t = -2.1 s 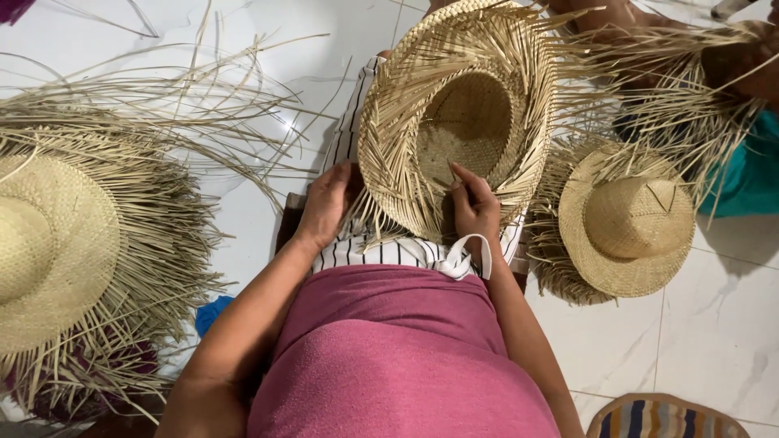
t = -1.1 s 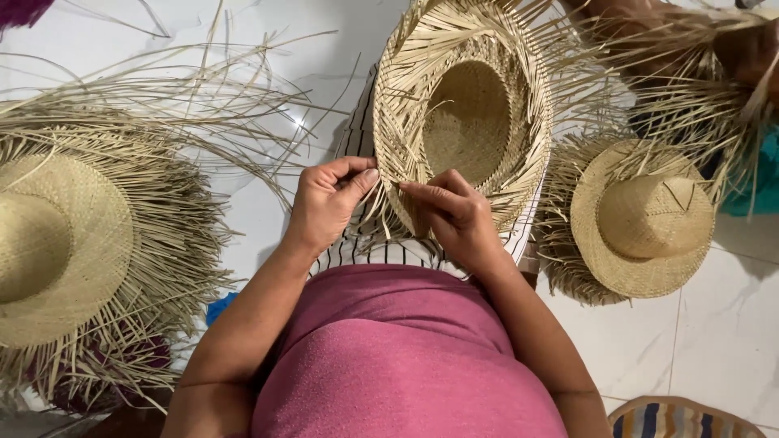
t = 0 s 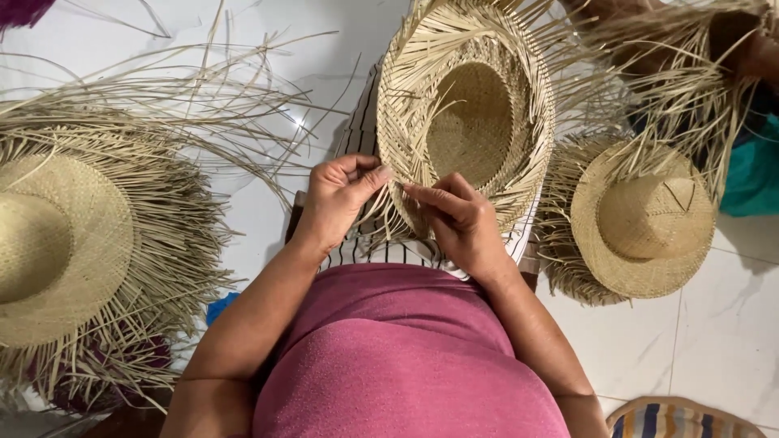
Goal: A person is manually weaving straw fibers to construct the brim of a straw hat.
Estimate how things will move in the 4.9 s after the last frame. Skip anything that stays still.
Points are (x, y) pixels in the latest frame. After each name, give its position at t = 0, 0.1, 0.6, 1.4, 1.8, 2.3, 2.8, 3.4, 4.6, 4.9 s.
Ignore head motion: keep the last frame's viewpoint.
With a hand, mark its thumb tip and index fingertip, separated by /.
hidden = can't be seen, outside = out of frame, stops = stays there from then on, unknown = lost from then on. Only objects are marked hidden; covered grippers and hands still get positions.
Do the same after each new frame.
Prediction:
left hand: (389, 169)/(385, 168) (392, 173)/(385, 170) (397, 175)/(390, 178) (384, 191)/(394, 174) (376, 202)/(387, 166) (380, 181)/(393, 176) (385, 183)/(383, 176) (388, 177)/(388, 174) (389, 181)/(387, 175) (388, 186)/(387, 176)
right hand: (427, 207)/(409, 192) (426, 206)/(409, 194) (424, 204)/(407, 192) (422, 201)/(409, 197) (415, 195)/(409, 187) stops

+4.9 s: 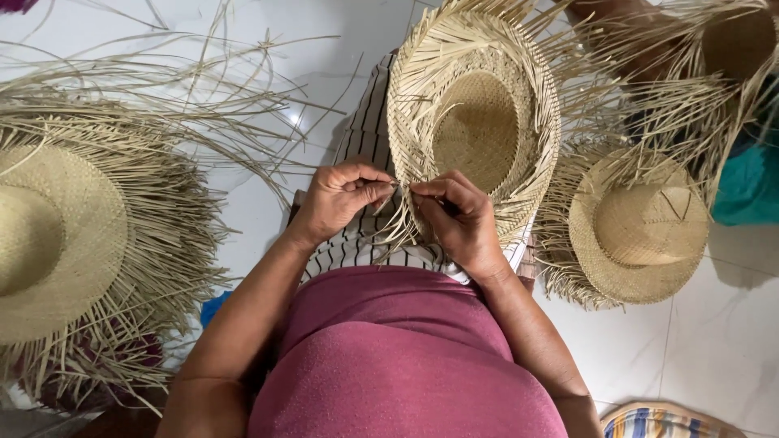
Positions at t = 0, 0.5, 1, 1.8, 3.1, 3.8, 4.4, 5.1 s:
left hand: (391, 189)/(390, 179) (400, 182)/(382, 161) (395, 174)/(391, 185) (383, 164)/(379, 170) (394, 169)/(388, 167) (387, 185)/(393, 169) (382, 185)/(394, 166) (391, 198)/(392, 190)
right hand: (419, 203)/(413, 196) (413, 201)/(409, 194) (416, 197)/(406, 187) (432, 212)/(407, 187) (420, 204)/(405, 187) (415, 206)/(405, 191) (416, 198)/(410, 194) (420, 200)/(414, 194)

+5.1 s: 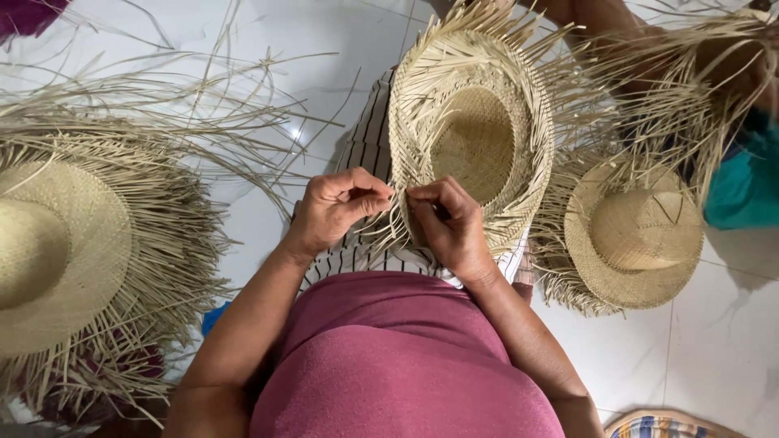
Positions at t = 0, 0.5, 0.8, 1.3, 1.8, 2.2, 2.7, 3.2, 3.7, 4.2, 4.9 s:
left hand: (388, 201)/(388, 193) (391, 188)/(384, 179) (389, 189)/(382, 178) (381, 194)/(375, 171) (389, 186)/(374, 166) (395, 181)/(396, 191) (394, 177)/(388, 191) (389, 174)/(387, 186) (386, 185)/(383, 176) (378, 174)/(383, 178) (392, 190)/(388, 183)
right hand: (416, 203)/(410, 197) (410, 208)/(404, 201) (407, 211)/(403, 203) (409, 213)/(404, 206) (407, 205)/(399, 198) (403, 197)/(394, 186) (408, 208)/(394, 187) (432, 224)/(409, 199) (446, 213)/(426, 194) (417, 213)/(402, 201) (422, 213)/(402, 199)

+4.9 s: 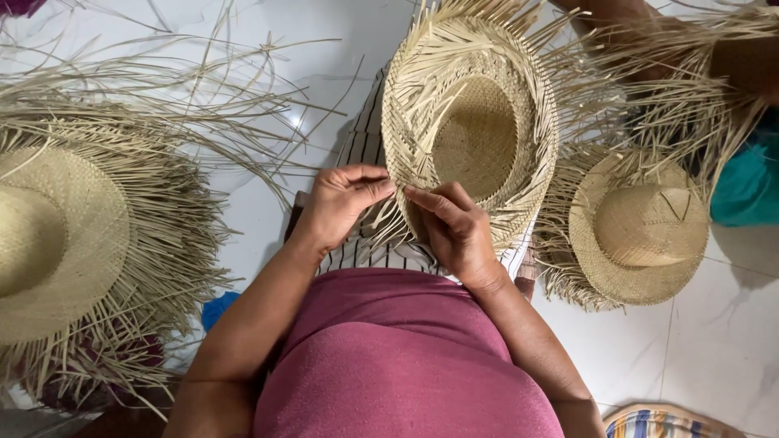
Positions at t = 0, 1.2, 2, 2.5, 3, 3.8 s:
right hand: (424, 208)/(405, 193) (417, 206)/(413, 200) (417, 202)/(414, 196) (411, 204)/(411, 197) (409, 196)/(401, 186) (433, 221)/(407, 195)

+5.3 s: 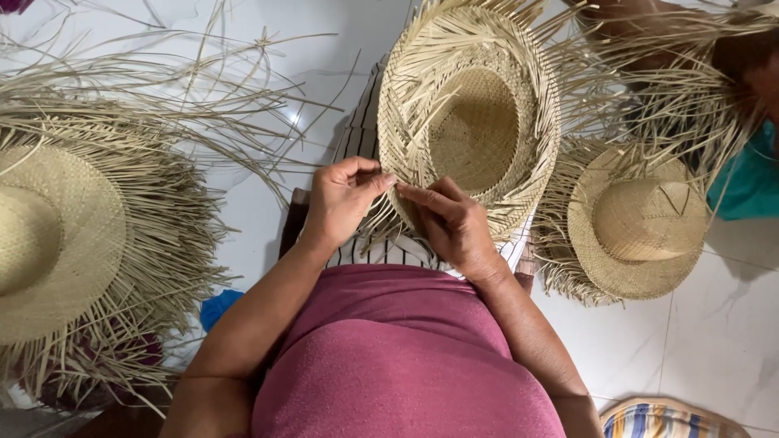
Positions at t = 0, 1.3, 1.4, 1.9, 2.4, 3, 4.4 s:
left hand: (393, 176)/(386, 171) (391, 190)/(403, 170) (379, 178)/(392, 153) (387, 187)/(394, 185) (392, 193)/(398, 191) (394, 185)/(390, 178) (397, 179)/(392, 188)

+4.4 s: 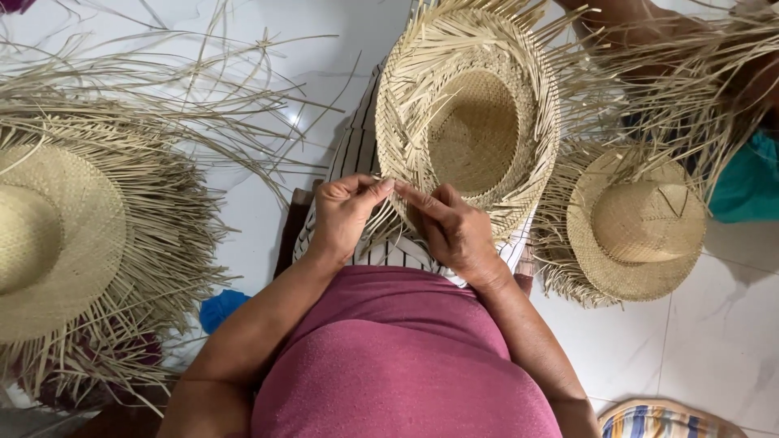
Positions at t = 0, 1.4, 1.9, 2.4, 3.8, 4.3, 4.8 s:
left hand: (396, 180)/(391, 189) (313, 176)/(271, 111) (384, 193)/(382, 180) (384, 193)/(385, 175) (371, 177)/(387, 164) (388, 204)/(394, 199) (386, 193)/(387, 186)
right hand: (428, 213)/(399, 188) (437, 222)/(417, 199) (466, 209)/(455, 188) (424, 218)/(403, 200) (418, 206)/(414, 200) (416, 207)/(412, 200) (412, 209)/(408, 202)

